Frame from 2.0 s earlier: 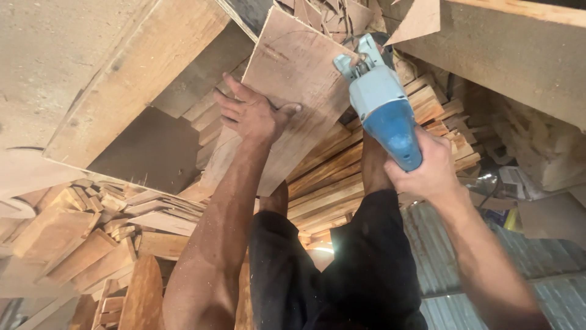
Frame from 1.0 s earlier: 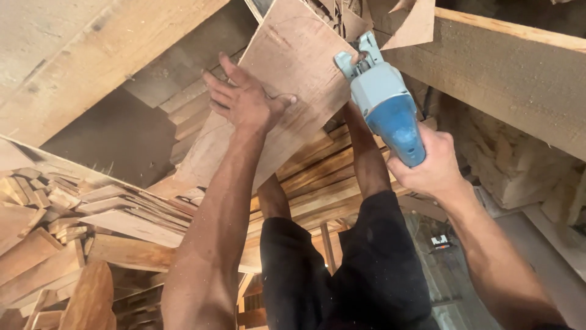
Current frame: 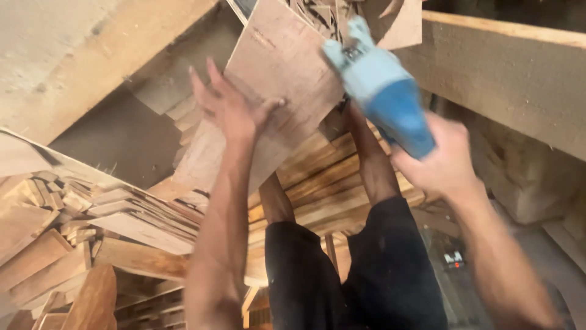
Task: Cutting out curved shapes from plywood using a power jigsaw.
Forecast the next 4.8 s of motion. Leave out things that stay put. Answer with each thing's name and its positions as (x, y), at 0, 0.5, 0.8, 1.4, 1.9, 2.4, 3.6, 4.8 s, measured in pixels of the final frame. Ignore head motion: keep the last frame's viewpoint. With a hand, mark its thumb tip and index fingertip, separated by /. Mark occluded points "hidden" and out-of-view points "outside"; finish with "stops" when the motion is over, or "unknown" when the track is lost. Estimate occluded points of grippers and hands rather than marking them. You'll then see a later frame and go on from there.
blue and grey power jigsaw: (383, 90) (426, 149) (397, 156) (371, 165) (356, 159) (350, 153) (357, 140) (371, 117)
plywood sheet with curved outline: (261, 99) (240, 98) (197, 95) (183, 70) (203, 69) (199, 49) (187, 53) (182, 65)
left hand: (278, 101)/(205, 70) (194, 175)/(207, 158) (119, 156)/(126, 135) (151, 81)/(164, 84) (181, 70)/(198, 89) (178, 61)/(198, 81) (177, 72)/(194, 88) (184, 77)/(196, 94)
right hand: (397, 150)/(402, 133) (426, 192)/(430, 178) (399, 198)/(400, 183) (365, 197)/(366, 180) (343, 187)/(347, 176) (332, 184)/(338, 176) (347, 176)/(351, 166) (376, 164)/(380, 147)

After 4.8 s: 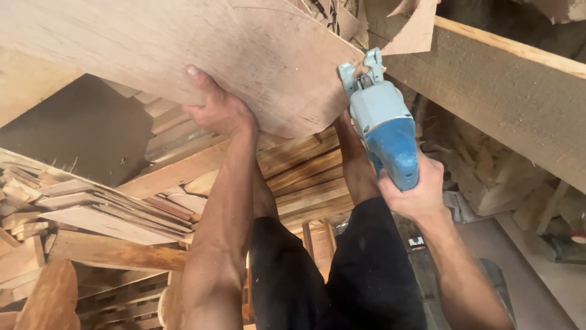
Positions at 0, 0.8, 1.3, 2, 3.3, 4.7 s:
blue and grey power jigsaw: (383, 124) (383, 109) (381, 103) (374, 120) (347, 160) (349, 128)
plywood sheet with curved outline: (188, 53) (199, 55) (203, 55) (261, 52) (281, 80) (272, 60)
left hand: (192, 67)/(198, 85) (200, 72)/(201, 87) (202, 72)/(201, 86) (223, 55)/(206, 66) (241, 43)/(206, 50) (246, 45)/(205, 50)
right hand: (384, 170)/(390, 153) (394, 163)/(398, 147) (399, 159)/(403, 146) (377, 176)/(380, 163) (338, 197)/(339, 188) (351, 175)/(356, 163)

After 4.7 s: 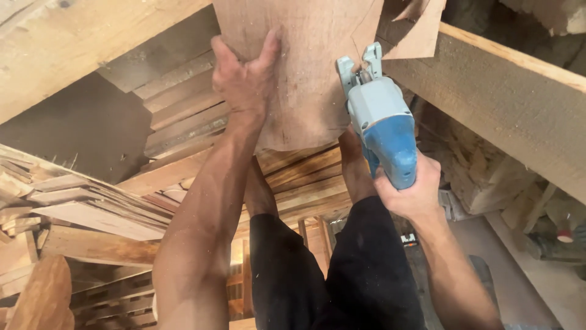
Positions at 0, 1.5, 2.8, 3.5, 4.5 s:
blue and grey power jigsaw: (381, 121) (373, 92) (384, 41) (410, 10) outside
plywood sheet with curved outline: (302, 50) (301, 16) outside outside outside
left hand: (278, 34)/(233, 37) (276, 27)/(237, 32) (274, 37)/(239, 43) (277, 34)/(240, 42) (290, 36)/(254, 49)
right hand: (382, 170)/(387, 158) (365, 143)/(370, 131) (371, 89)/(381, 69) (399, 58)/(406, 39) (424, 60)/(428, 42)

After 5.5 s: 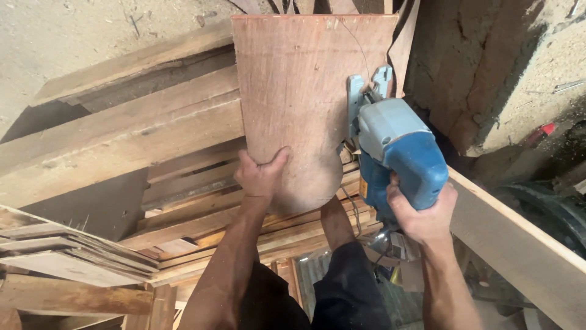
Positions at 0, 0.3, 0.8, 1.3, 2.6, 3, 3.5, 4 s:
blue and grey power jigsaw: (396, 147) (396, 135) (401, 119) (401, 110) (393, 81) (400, 75) (375, 121) hidden
plywood sheet with curved outline: (298, 105) (295, 105) (301, 107) (304, 108) (307, 113) (308, 111) (277, 129) (118, 203)
left hand: (287, 150)/(256, 153) (287, 149)/(257, 152) (291, 149)/(260, 151) (293, 150)/(262, 155) (295, 151)/(264, 158) (295, 148)/(264, 155) (272, 149)/(246, 146) (94, 241)/(116, 215)
right hand: (393, 188)/(396, 175) (397, 179)/(399, 167) (407, 168)/(410, 156) (409, 161)/(414, 143) (419, 138)/(420, 114) (420, 123)/(426, 107) (390, 166)/(396, 148) unknown

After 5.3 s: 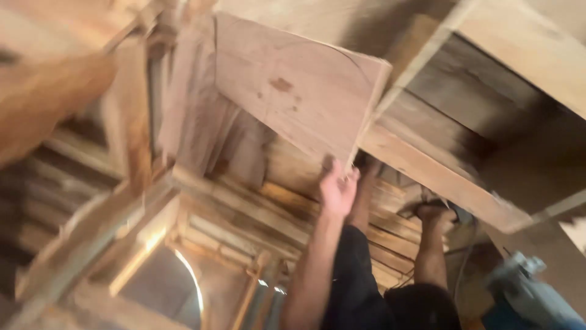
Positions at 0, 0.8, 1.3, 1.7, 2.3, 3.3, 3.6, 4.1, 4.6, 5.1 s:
blue and grey power jigsaw: (536, 301) (457, 269) (477, 233) (490, 217) (502, 218) (512, 213) (518, 213) (530, 212) (534, 209) (537, 208)
plywood sheet with brown stain: (293, 92) (479, 122) (447, 133) (456, 139) (456, 136) (451, 132) (451, 132) (448, 135) (444, 134) (442, 133)
left hand: (334, 161)/(335, 159) (522, 142)/(521, 111) (471, 126)/(469, 88) (468, 155)/(505, 94) (466, 157)/(506, 96) (466, 157)/(498, 96) (466, 158)/(496, 97) (464, 160)/(495, 99) (460, 160)/(489, 100) (457, 159)/(489, 100)
right hand: (452, 230)/(451, 223) (451, 298)/(455, 289) (466, 244)/(470, 240) (478, 222)/(483, 220) (490, 224)/(498, 224) (498, 231)/(501, 230) (505, 231)/(506, 230) (517, 235)/(521, 232) (522, 236)/(529, 234) (524, 236)/(534, 237)

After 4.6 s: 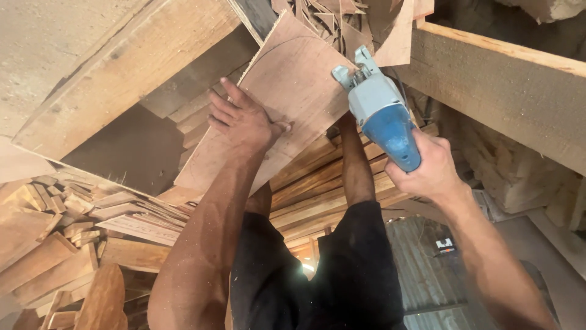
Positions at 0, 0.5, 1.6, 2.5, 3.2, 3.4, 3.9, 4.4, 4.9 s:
blue and grey power jigsaw: (380, 110) (380, 107) (412, 164) (358, 169) (354, 163) (359, 156) (364, 146) (371, 135) (373, 127)
plywood sheet with brown stain: (266, 110) (263, 111) (266, 115) (204, 78) (196, 70) (197, 67) (193, 69) stops
left hand: (289, 126)/(220, 82) (289, 126)/(220, 83) (214, 181)/(223, 177) (162, 83)/(148, 90) (188, 78)/(186, 101) (187, 78)/(182, 103) (189, 82)/(187, 105) (191, 81)/(186, 102) (195, 82)/(189, 104)
right hand: (392, 158)/(399, 145) (393, 156)/(405, 146) (413, 196)/(416, 183) (349, 201)/(349, 192) (344, 190)/(347, 182) (348, 190)/(351, 182) (358, 185)/(362, 175) (373, 180)/(377, 170) (378, 174)/(383, 158)

